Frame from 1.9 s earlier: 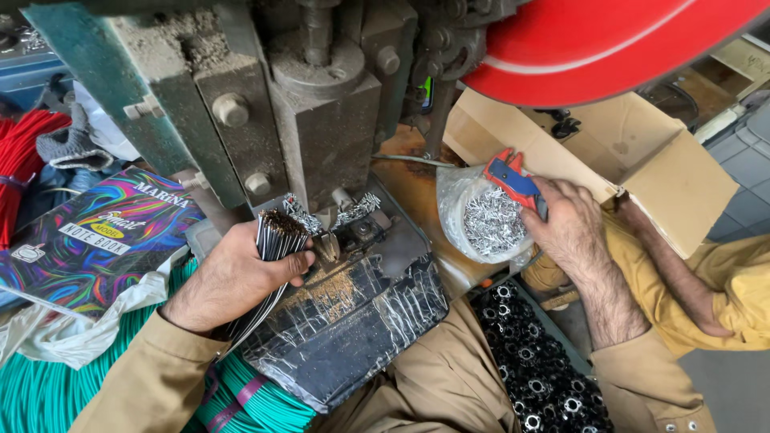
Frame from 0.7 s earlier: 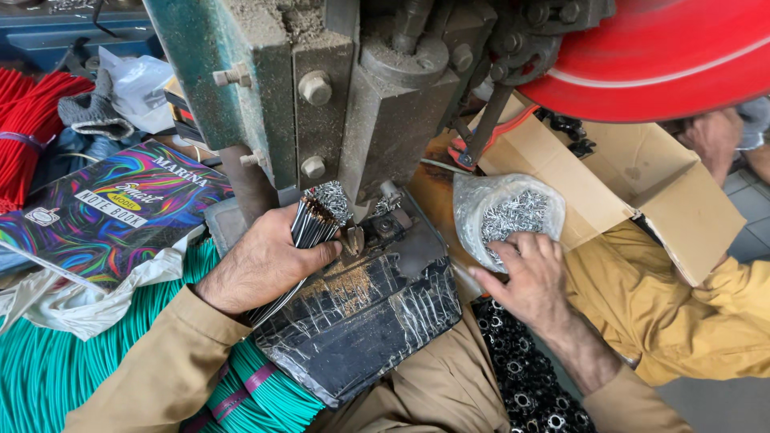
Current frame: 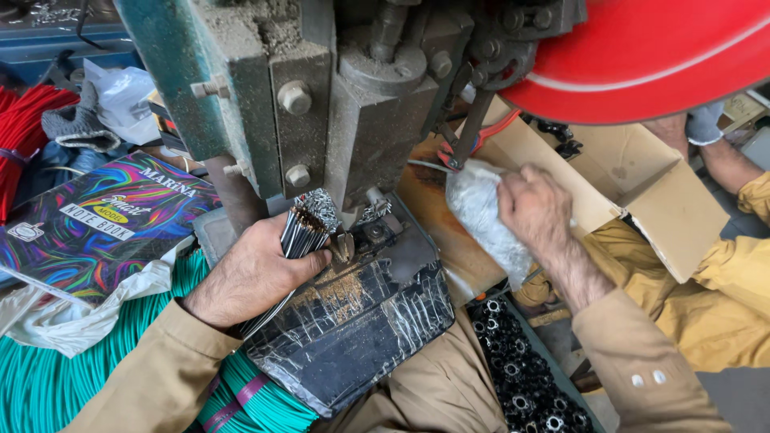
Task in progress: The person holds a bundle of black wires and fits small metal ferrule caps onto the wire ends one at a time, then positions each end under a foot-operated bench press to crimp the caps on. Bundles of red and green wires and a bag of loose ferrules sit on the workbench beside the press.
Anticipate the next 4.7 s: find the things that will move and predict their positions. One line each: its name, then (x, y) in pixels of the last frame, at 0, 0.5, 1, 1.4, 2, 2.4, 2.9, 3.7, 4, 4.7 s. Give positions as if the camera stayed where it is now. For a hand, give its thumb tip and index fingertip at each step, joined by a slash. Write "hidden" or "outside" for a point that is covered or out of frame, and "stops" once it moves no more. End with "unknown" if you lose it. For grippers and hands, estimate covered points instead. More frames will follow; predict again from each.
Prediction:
left hand: (327, 257)/(326, 240) (326, 258)/(323, 242) (326, 260)/(328, 243) (322, 271)/(325, 270) (324, 256)/(322, 257) stops
right hand: (499, 179)/(501, 174) (502, 183)/(492, 163) (506, 155)/(493, 140) (498, 212)/(492, 200) (432, 259)/(423, 256) (445, 268)/(431, 261) (462, 352)/(456, 344) (468, 147)/(465, 153) (417, 260)/(406, 249) (416, 256)/(416, 249)

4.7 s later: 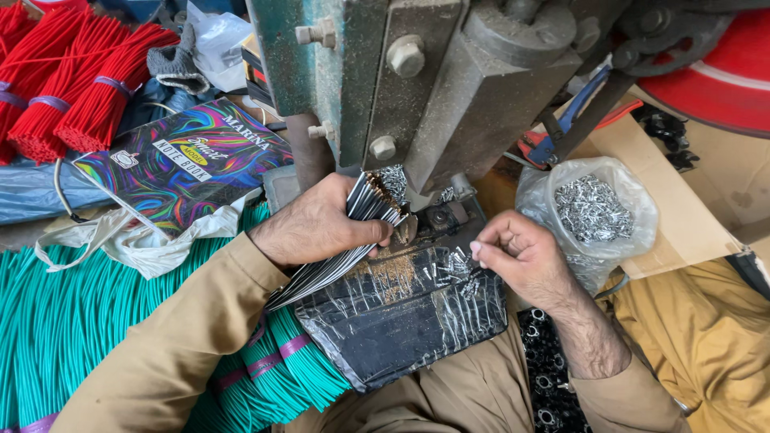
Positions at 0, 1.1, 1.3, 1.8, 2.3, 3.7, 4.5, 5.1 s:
right hand: (480, 251)/(482, 243) (431, 220)/(431, 216) (427, 220)/(425, 215) (470, 258)/(463, 242) (475, 221)/(466, 213) (445, 265)/(441, 252) (438, 219)/(434, 215) (431, 221)/(431, 219)

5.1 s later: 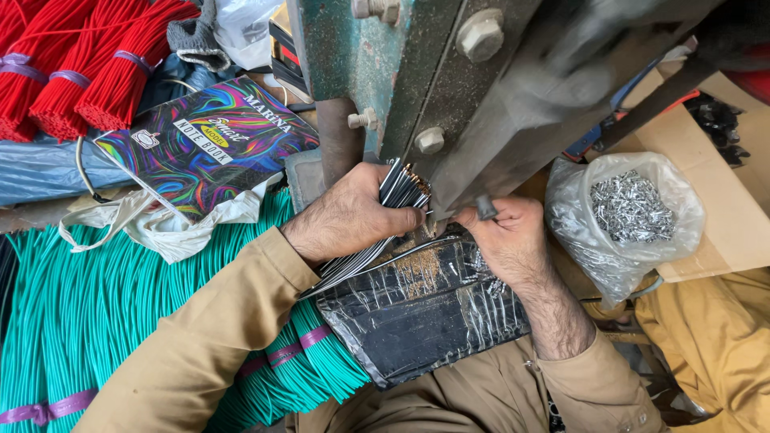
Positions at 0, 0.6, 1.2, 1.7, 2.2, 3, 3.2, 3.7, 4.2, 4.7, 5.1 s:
right hand: (456, 212)/(455, 209) (460, 276)/(458, 261) (462, 209)/(462, 205) (459, 211)/(458, 212) (488, 241)/(480, 228) (510, 238)/(511, 232) (490, 212)/(484, 204) (461, 206)/(461, 208) (454, 209)/(452, 204) (453, 211)/(453, 207) (459, 207)/(456, 200)

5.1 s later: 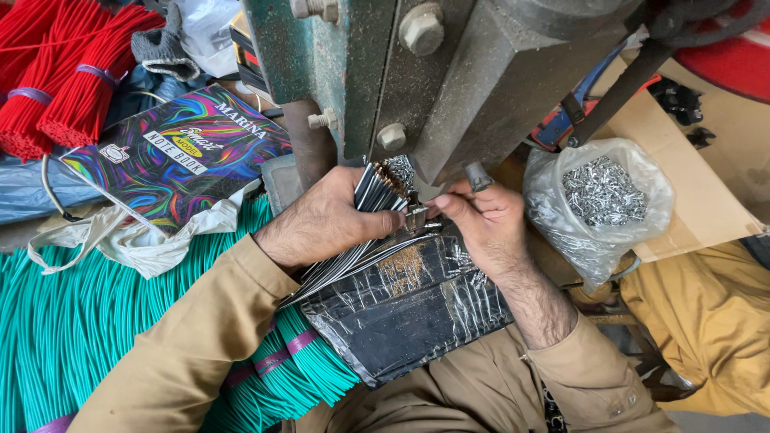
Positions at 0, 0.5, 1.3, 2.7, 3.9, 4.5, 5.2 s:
right hand: (438, 200)/(435, 194) (439, 204)/(431, 200) (433, 207)/(432, 206) (478, 214)/(478, 209) (434, 203)/(431, 202) (460, 192)/(464, 189) (435, 207)/(433, 203)

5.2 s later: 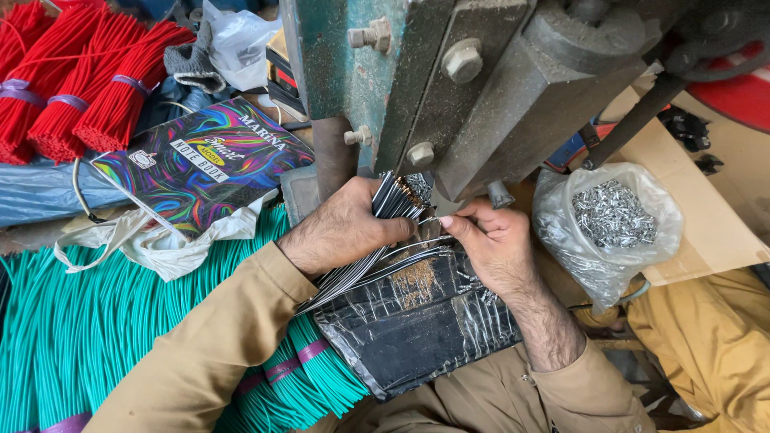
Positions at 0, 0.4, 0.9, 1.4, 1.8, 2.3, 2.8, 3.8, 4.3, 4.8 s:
left hand: (411, 232)/(414, 224) (411, 232)/(412, 224) (417, 239)/(417, 235) (420, 241)/(412, 243) (412, 236)/(413, 231) (413, 232)/(414, 229) (414, 233)/(412, 234) (410, 232)/(416, 224) (412, 233)/(415, 228) (411, 230)/(412, 231)
right hand: (446, 222)/(445, 219) (449, 228)/(446, 220) (481, 269)/(480, 259) (491, 235)/(481, 226) (456, 222)/(451, 214) (448, 222)/(446, 220) (471, 259)/(466, 250) (454, 217)/(451, 215) (448, 220)/(444, 217) (449, 229)/(445, 223)

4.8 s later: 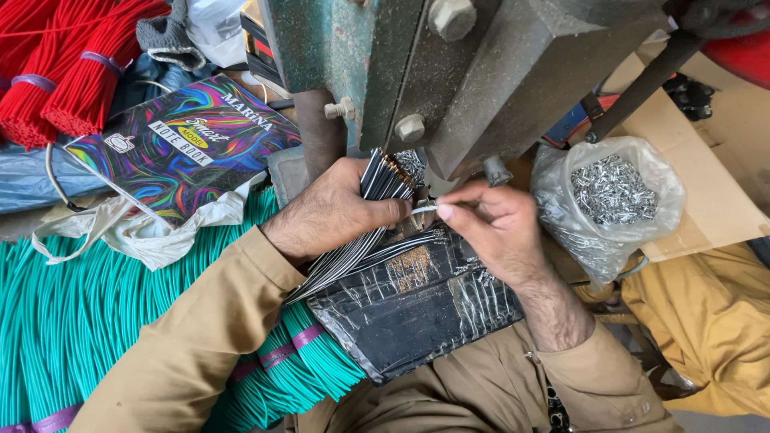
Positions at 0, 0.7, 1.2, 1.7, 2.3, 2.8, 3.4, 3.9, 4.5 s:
right hand: (444, 208)/(440, 202) (468, 259)/(467, 248) (477, 242)/(472, 232) (475, 215)/(468, 207) (444, 202)/(440, 196) (445, 203)/(446, 204) (481, 243)/(470, 233) (481, 213)/(476, 203) (444, 203)/(442, 199)

